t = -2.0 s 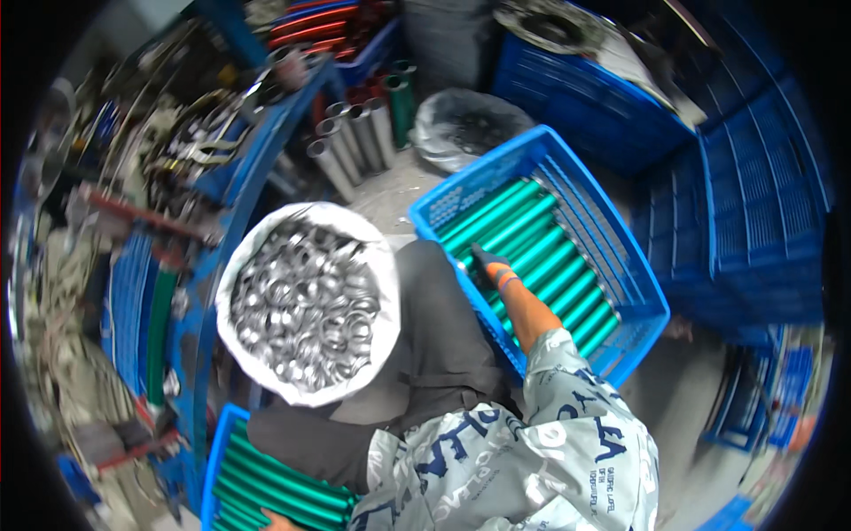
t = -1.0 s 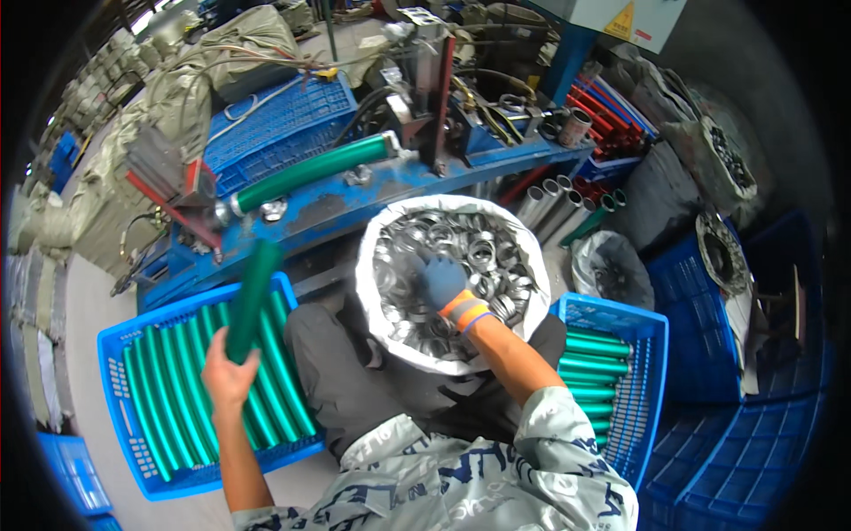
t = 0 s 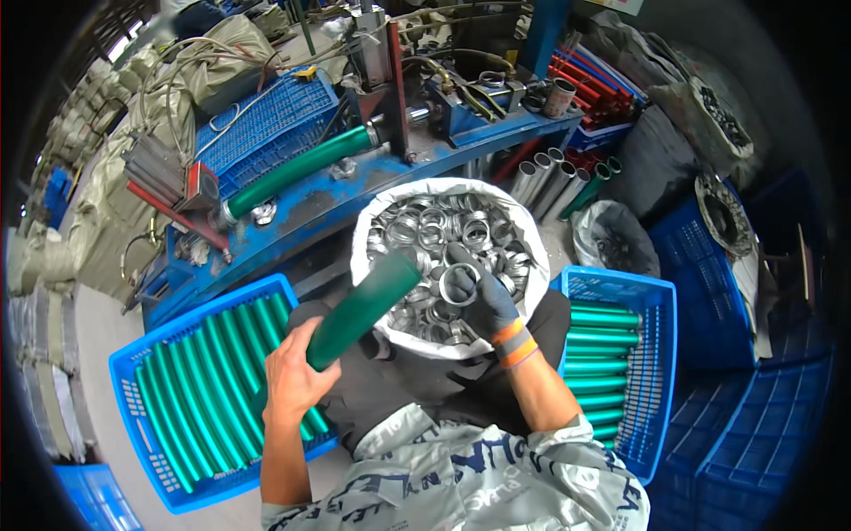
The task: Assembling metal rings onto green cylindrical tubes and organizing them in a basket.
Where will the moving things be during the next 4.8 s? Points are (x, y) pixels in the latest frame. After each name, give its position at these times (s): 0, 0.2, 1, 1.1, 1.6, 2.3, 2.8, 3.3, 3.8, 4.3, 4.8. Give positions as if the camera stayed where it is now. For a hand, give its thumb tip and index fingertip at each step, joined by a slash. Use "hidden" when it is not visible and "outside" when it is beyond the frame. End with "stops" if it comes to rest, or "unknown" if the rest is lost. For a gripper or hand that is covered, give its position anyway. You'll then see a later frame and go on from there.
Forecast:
green metal tube: (343, 327) (364, 337) (353, 343) (335, 333) (259, 356) (302, 335) (306, 333) (306, 334) (308, 336) (327, 329) (340, 330)
silver metal ring: (459, 284) (465, 285) (442, 290) (405, 260) (129, 333) (194, 361) (199, 360) (204, 360) (209, 361) (235, 359) (251, 353)
silver metal ring: hidden hidden hidden hidden hidden (465, 247) (449, 274) (454, 282) (461, 288) (565, 254) hidden
left hand: (333, 358)/(320, 320) (343, 367)/(339, 327) (343, 372)/(335, 328) (336, 370)/(317, 329) (249, 360)/(254, 329) (251, 347)/(268, 325) (256, 346)/(274, 323) (252, 347)/(272, 324) (256, 348)/(276, 325) (283, 335)/(308, 317) (304, 333)/(323, 311)
right hand: (490, 281)/(452, 255) (492, 274)/(464, 251) (435, 303)/(440, 242) (434, 272)/(435, 222) (420, 276)/(422, 262) (451, 262)/(452, 234) (485, 268)/(437, 274) (495, 278)/(445, 271) (499, 272)/(431, 273) (574, 259)/(578, 233) (566, 259)/(555, 249)

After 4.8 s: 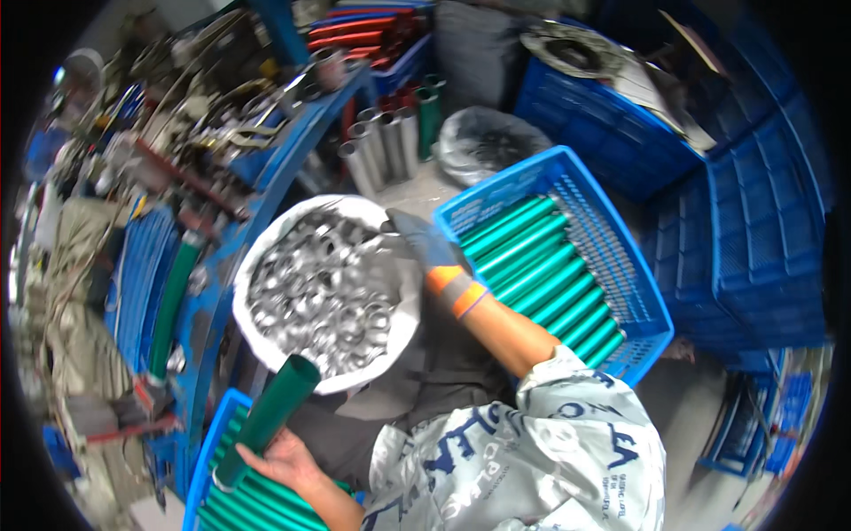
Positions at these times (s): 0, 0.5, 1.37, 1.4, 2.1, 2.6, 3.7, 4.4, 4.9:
green metal tube: (266, 419) (263, 448) (264, 442) (264, 441) (264, 440) (265, 439) (276, 425) (291, 420) (265, 422)
silver metal ring: (222, 481) (226, 514) (226, 503) (225, 502) (225, 501) (223, 511) (245, 484) (239, 459) (243, 466)
silver metal ring: hidden hidden (290, 354) (291, 354) (300, 344) (334, 422) hidden hidden hidden
left hand: (240, 443)/(247, 413) (244, 479)/(248, 456) (242, 472)/(246, 448) (242, 472)/(246, 448) (241, 473)/(244, 450) (245, 469)/(246, 445) (258, 457)/(259, 440) (250, 462)/(256, 433) (248, 444)/(254, 428)
right hand: (397, 220)/(391, 212) (294, 345)/(273, 322) (294, 384)/(276, 296) (292, 378)/(280, 295) (311, 311)/(280, 337) (299, 338)/(291, 338) (396, 384)/(393, 379) (393, 383)/(388, 377) (495, 343)/(490, 334)

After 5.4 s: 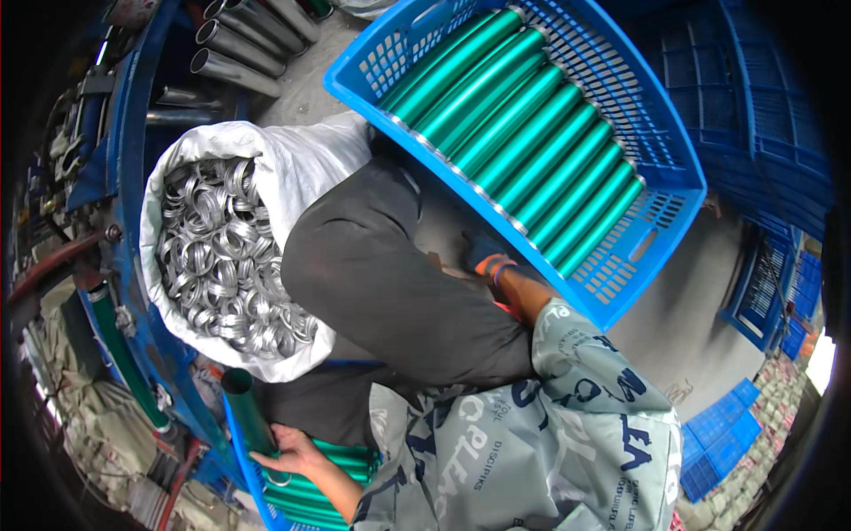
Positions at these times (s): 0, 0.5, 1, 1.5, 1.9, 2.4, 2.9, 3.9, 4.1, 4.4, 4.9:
green metal tube: (120, 358) (120, 358) (120, 358) (120, 358) (120, 358) (120, 358) (120, 358) (120, 358) (120, 358) (131, 389) hidden
green metal tube: (254, 427) (257, 431) (258, 425) (262, 431) (265, 430) (280, 480) (284, 468) (259, 471) (249, 464) (238, 489) (209, 425)
silver metal ring: (278, 479) (274, 488) (267, 480) (277, 485) (275, 501) outside outside outside (282, 523) outside (237, 491)
silver metal ring: hidden hidden hidden hidden (448, 265) (269, 384) (257, 415) (223, 409) (225, 378) (204, 418) (182, 330)
left hand: (254, 451)/(252, 429) (256, 458)/(254, 434) (254, 455)/(257, 434) (261, 464)/(259, 441) (258, 462)/(253, 428) (279, 506)/(271, 482) (284, 489)/(274, 468) (266, 494)/(259, 469) (262, 496)/(254, 470) (255, 513)/(245, 488) (214, 449)/(211, 424)
right hand: (464, 247)/(468, 230) (435, 237)/(437, 224) (421, 232)/(424, 224) (426, 196)/(424, 199) (460, 301)/(432, 247) (254, 366)/(237, 350) (269, 457)/(221, 402) (222, 461)/(174, 432) (161, 446)/(122, 406) (111, 374)/(92, 370) (86, 386)/(52, 370)

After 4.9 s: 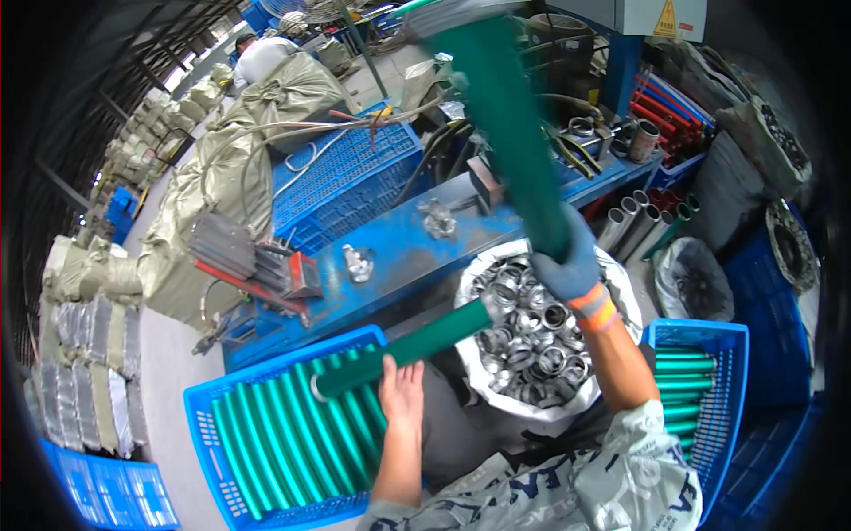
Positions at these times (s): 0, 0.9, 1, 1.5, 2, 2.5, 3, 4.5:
green metal tube: (516, 139) (689, 283) (694, 287) (696, 283) (770, 402) (672, 404) (666, 403) (699, 417)
green metal tube: (404, 350) (395, 226) (392, 228) (392, 232) (401, 232) (421, 238) stops
silver metal ring: (318, 388) (297, 278) (303, 276) (312, 274) (323, 271) hidden hidden hidden
silver metal ring: (492, 309) (477, 185) (471, 189) (470, 197) hidden hidden hidden (460, 192)
left hand: (379, 360)/(391, 348) (371, 225)/(377, 226) (379, 222)/(384, 227) (385, 221)/(392, 233) (383, 224)/(393, 229) (398, 287)/(394, 285) (401, 351)/(393, 344) (403, 362)/(391, 353)
right hand: (534, 255)/(539, 206) (647, 366)/(646, 334) (647, 370)/(649, 338) (649, 367)/(653, 327) (719, 416)/(731, 405) (660, 408)/(652, 420) (650, 401)/(636, 416) (698, 435)/(695, 413)

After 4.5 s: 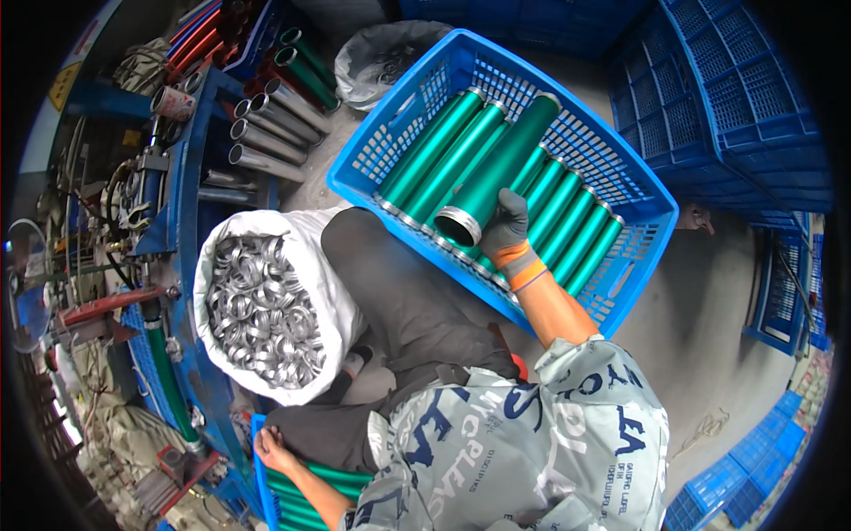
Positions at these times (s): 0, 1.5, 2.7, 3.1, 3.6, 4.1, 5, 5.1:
green metal tube: (503, 162) (466, 160) stops
green metal tube: hidden hidden (259, 527) (213, 407) (228, 357) (244, 436) (296, 497) (292, 493)
silver metal ring: hidden hidden hidden hidden hidden (270, 334) (252, 447) (257, 431)
left hand: (263, 431)/(260, 430) (282, 430)/(277, 430) (294, 517)/(281, 528) (266, 454)/(220, 436) (279, 430)/(229, 403) (277, 462)/(235, 448) (312, 509)/(281, 496) (310, 507)/(279, 497)
right hand: (508, 192)/(476, 175) (290, 343)/(272, 314) (273, 392)/(271, 371) (251, 331)/(254, 325) (248, 307)/(239, 317) (257, 341)/(237, 336) (215, 446)/(219, 442) (199, 442)/(198, 434)

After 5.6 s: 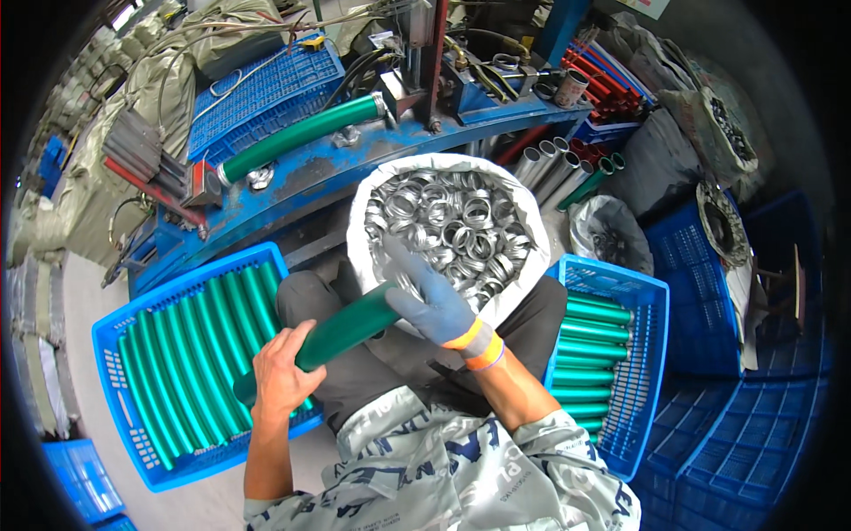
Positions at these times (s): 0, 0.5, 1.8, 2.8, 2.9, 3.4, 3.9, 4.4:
green metal tube: (299, 135) (299, 135) (299, 135) (274, 146) (299, 140) (543, 46) (639, 190) (685, 276)
green metal tube: (326, 340) (327, 338) (329, 308) (237, 309) (248, 308) (302, 183) (292, 139) (251, 135)
silver metal ring: (222, 174) (222, 174) (222, 174) (197, 181) (223, 170) outside (674, 52) (775, 195)
silver metal ring: (379, 104) (379, 104) (379, 104) hidden hidden (461, 171) (535, 294) (583, 319)
silver metal ring: (403, 295) (385, 283) (209, 345) (165, 375) (174, 372) (202, 227) (213, 181) (173, 183)
silver metal ring: hidden hidden (462, 270) (319, 244) (338, 247) (414, 147) (375, 107) hidden
left hand: (318, 365)/(313, 326) (324, 369)/(309, 329) (281, 320)/(300, 295) (210, 337)/(230, 313) (215, 344)/(233, 322) (288, 186)/(297, 179) (285, 130)/(295, 138) (278, 137)/(292, 138)
right hand: (387, 301)/(390, 245) (422, 258)/(424, 221) (467, 286)/(455, 267) (301, 125)/(307, 85) (314, 129)/(307, 92) (474, 140)/(491, 97) (586, 252)/(570, 238) (639, 307)/(645, 299)

